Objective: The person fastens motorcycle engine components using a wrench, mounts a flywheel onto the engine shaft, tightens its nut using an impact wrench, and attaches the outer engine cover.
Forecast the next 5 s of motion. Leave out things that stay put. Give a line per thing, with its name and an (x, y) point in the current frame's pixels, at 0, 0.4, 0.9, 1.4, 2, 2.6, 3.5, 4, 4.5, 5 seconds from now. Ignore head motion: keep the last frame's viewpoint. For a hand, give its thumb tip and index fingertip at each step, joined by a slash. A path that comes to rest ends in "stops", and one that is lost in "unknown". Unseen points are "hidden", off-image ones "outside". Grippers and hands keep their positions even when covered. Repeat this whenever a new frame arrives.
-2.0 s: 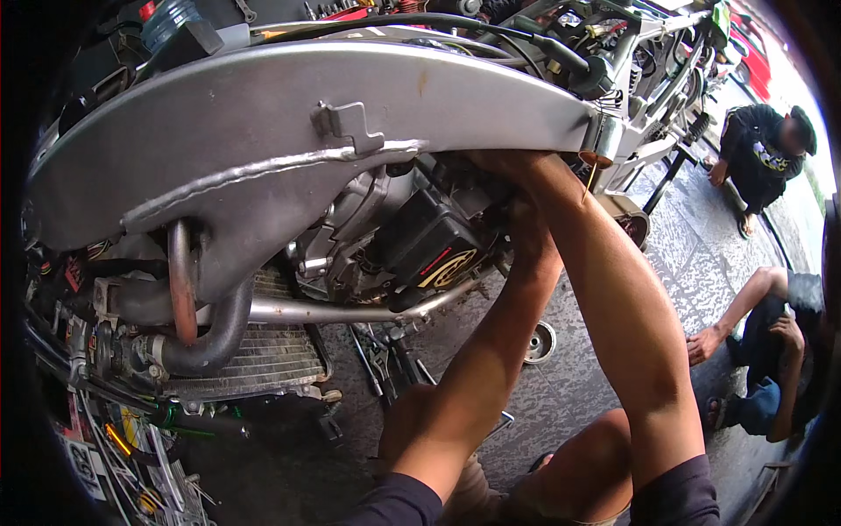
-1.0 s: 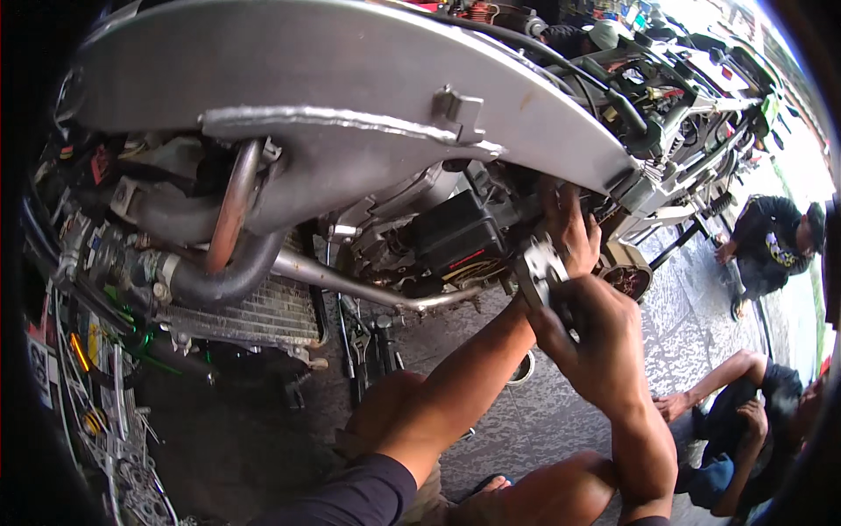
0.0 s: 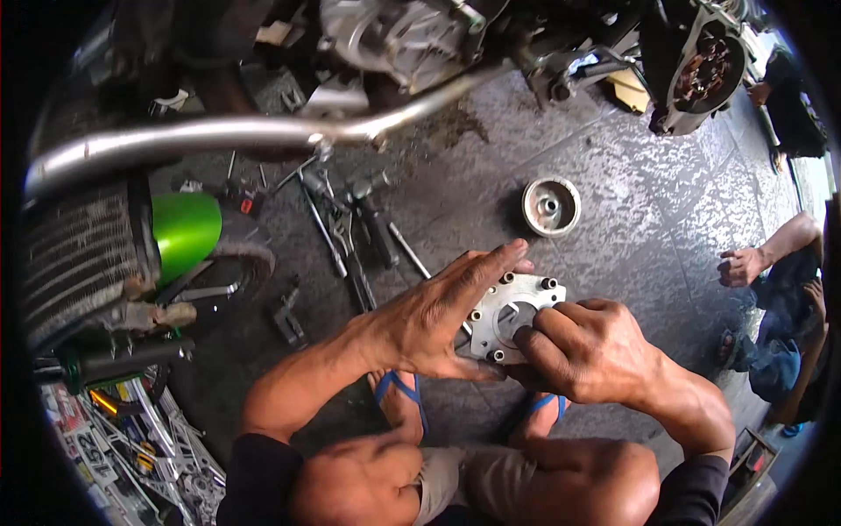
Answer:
silver metal plate with center hole and bolts: (513, 320) (460, 334) (456, 337) (451, 337) (462, 357) (492, 352) (542, 296) (561, 296) (554, 290) (555, 289)
left hand: (494, 376)/(520, 240) (462, 379)/(436, 266) (461, 376)/(433, 278) (458, 376)/(428, 281) (463, 400)/(444, 312) (476, 334)/(467, 328) (524, 316)/(510, 281) (548, 313)/(559, 286) (534, 306)/(505, 316) (531, 311)/(509, 310)
right hand: (534, 362)/(552, 352) (536, 354)/(527, 334) (519, 336)/(510, 327) (496, 394)/(481, 325) (494, 391)/(482, 311) (513, 384)/(514, 318) (548, 335)/(577, 268) (550, 333)/(586, 262) (552, 327)/(597, 263) (553, 325)/(597, 267)

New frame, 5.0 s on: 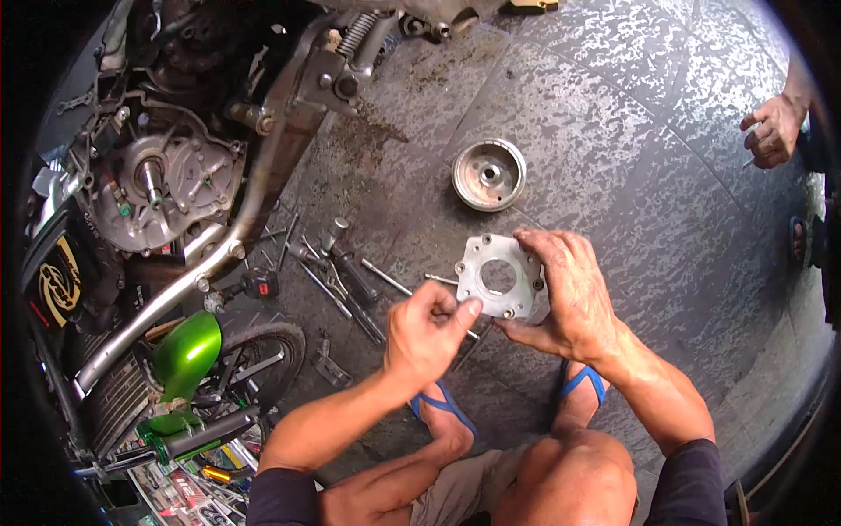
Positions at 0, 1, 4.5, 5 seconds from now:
silver metal plate with center hole and bolts: (498, 276) (515, 139) hidden hidden
hammer with black handle: (348, 266) (348, 266) (389, 335) (373, 296)
left hand: (481, 310)/(457, 316) (445, 260)/(442, 238) (403, 376)/(384, 353) (394, 333)/(367, 309)
right hand: (517, 317)/(526, 237) (510, 151)/(538, 137) unknown

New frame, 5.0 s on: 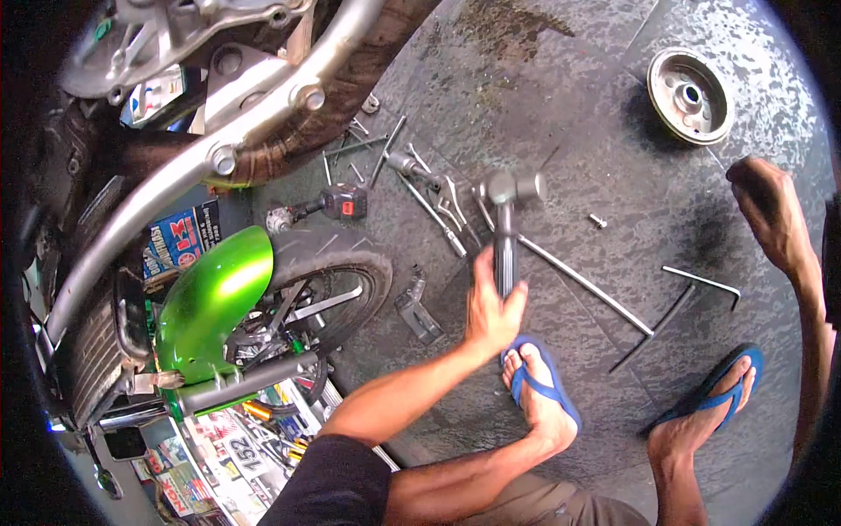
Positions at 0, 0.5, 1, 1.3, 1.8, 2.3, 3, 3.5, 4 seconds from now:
hammer with black handle: (505, 230) (499, 199) stops
adjustable wrench: (463, 230) (490, 274) (485, 253) stops
chrome socket wrench: (431, 213) (431, 213) (422, 220) (426, 227) stops
metal locking pliers: (369, 104) (369, 104) (369, 104) (369, 104) (369, 104) (364, 99) (357, 93) (357, 108) (344, 143)
left hand: (520, 285)/(489, 247) (484, 214)/(465, 214) (424, 203)/(407, 206) (420, 209)/(400, 205) (422, 137)/(409, 127) (402, 74)/(388, 43) (380, 97)/(365, 84) (373, 128)/(363, 134) (334, 100)/(323, 95)
right hand: (750, 198)/(744, 174) (708, 197)/(704, 122) (725, 229)/(715, 162) (719, 255)/(715, 204) (720, 269)/(721, 236) (719, 275)/(724, 241) (709, 285)/(710, 252) (708, 277)/(708, 244) (724, 294)/(725, 268)

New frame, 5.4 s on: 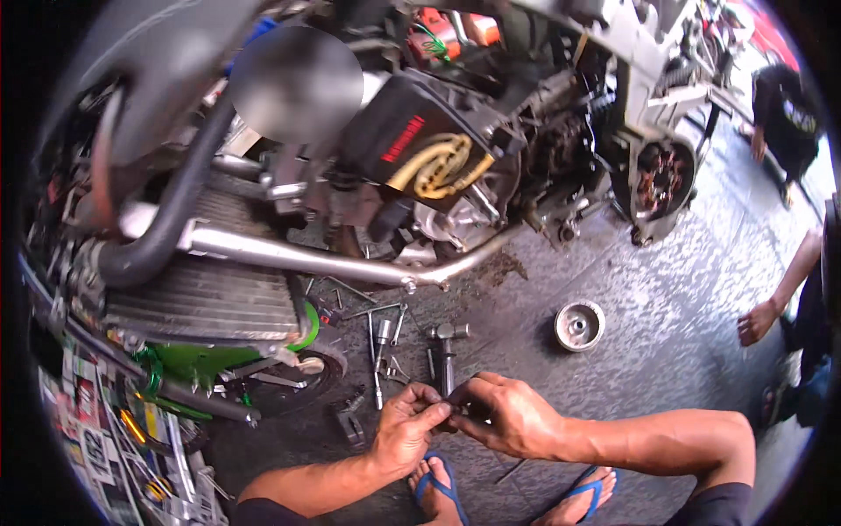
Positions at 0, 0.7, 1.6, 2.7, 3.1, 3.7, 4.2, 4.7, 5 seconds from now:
small metal shaft key: (447, 406) (535, 403) (442, 370) (475, 320) (487, 205) hidden hidden hidden hidden
left hand: (442, 406)/(438, 399) (530, 413)/(541, 407) (429, 363)/(451, 350) (462, 318)/(472, 314) (465, 256)/(478, 249) (456, 269)/(472, 264) (434, 248)/(474, 230) (432, 224)/(475, 198) (500, 256)/(474, 202)
right hand: (459, 419)/(467, 398) (569, 417)/(561, 404) (454, 368)/(451, 348) (484, 330)/(486, 317) (501, 214)/(502, 202) (490, 217)/(479, 185) (482, 214)/(467, 181) (489, 209)/(495, 187) (490, 211)/(497, 194)

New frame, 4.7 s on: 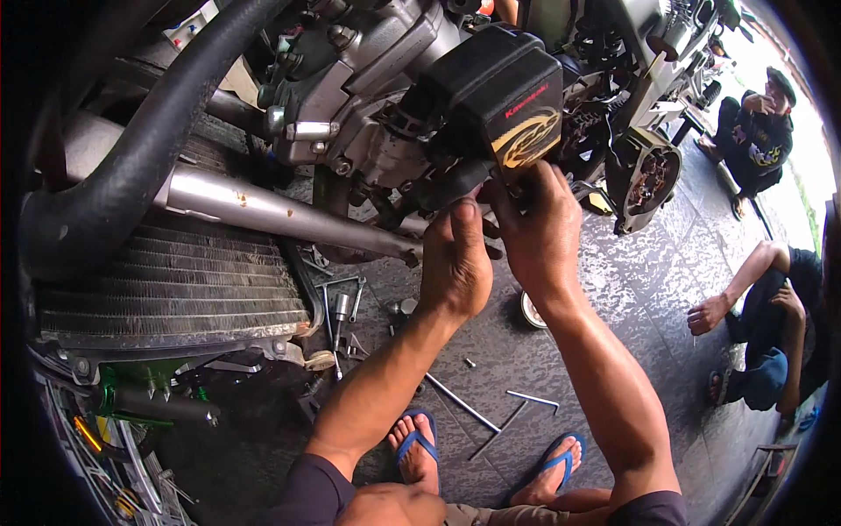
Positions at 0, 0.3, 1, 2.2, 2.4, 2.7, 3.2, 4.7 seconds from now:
T-handle socket wrench: (461, 402) (461, 402) (461, 402) (548, 362) (589, 324) (490, 347) (476, 306) (470, 304)
left hand: (461, 195)/(487, 172) (526, 234)/(483, 176) (482, 137)/(509, 150) (532, 387)/(539, 362) (490, 302)/(512, 295) (476, 176)/(509, 170) stops
right hand: (505, 185)/(512, 164) (508, 187)/(509, 171) (486, 392)/(497, 394) (535, 373)/(534, 363) (578, 339)/(565, 324) (499, 365)/(506, 331) (488, 331)/(497, 286) (481, 329)/(488, 287)

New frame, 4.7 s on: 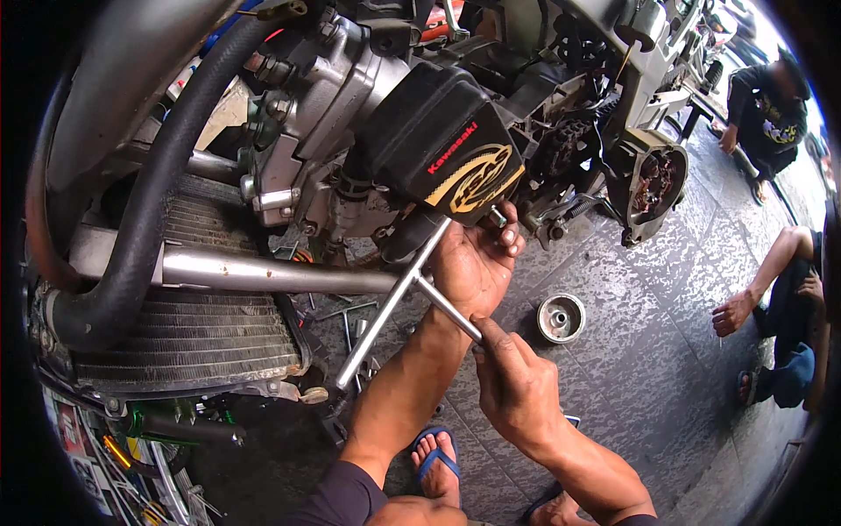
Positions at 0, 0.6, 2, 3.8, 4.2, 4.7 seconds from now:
round metal flywheel: (561, 318) (561, 318) (561, 318) (466, 374) (474, 389) (486, 326)
T-handle socket wrench: (470, 330) (474, 330) (576, 433) stops
left hand: (463, 202)/(497, 194) (462, 201)/(497, 195) (481, 269)/(500, 292) (413, 344)/(468, 328) (452, 386)/(464, 334) (483, 349)/(473, 317)
right hand: (477, 357)/(481, 316) (482, 358)/(487, 315) (543, 391)/(552, 389) (529, 384)/(536, 348) (501, 381)/(505, 345) (537, 347)/(539, 317)

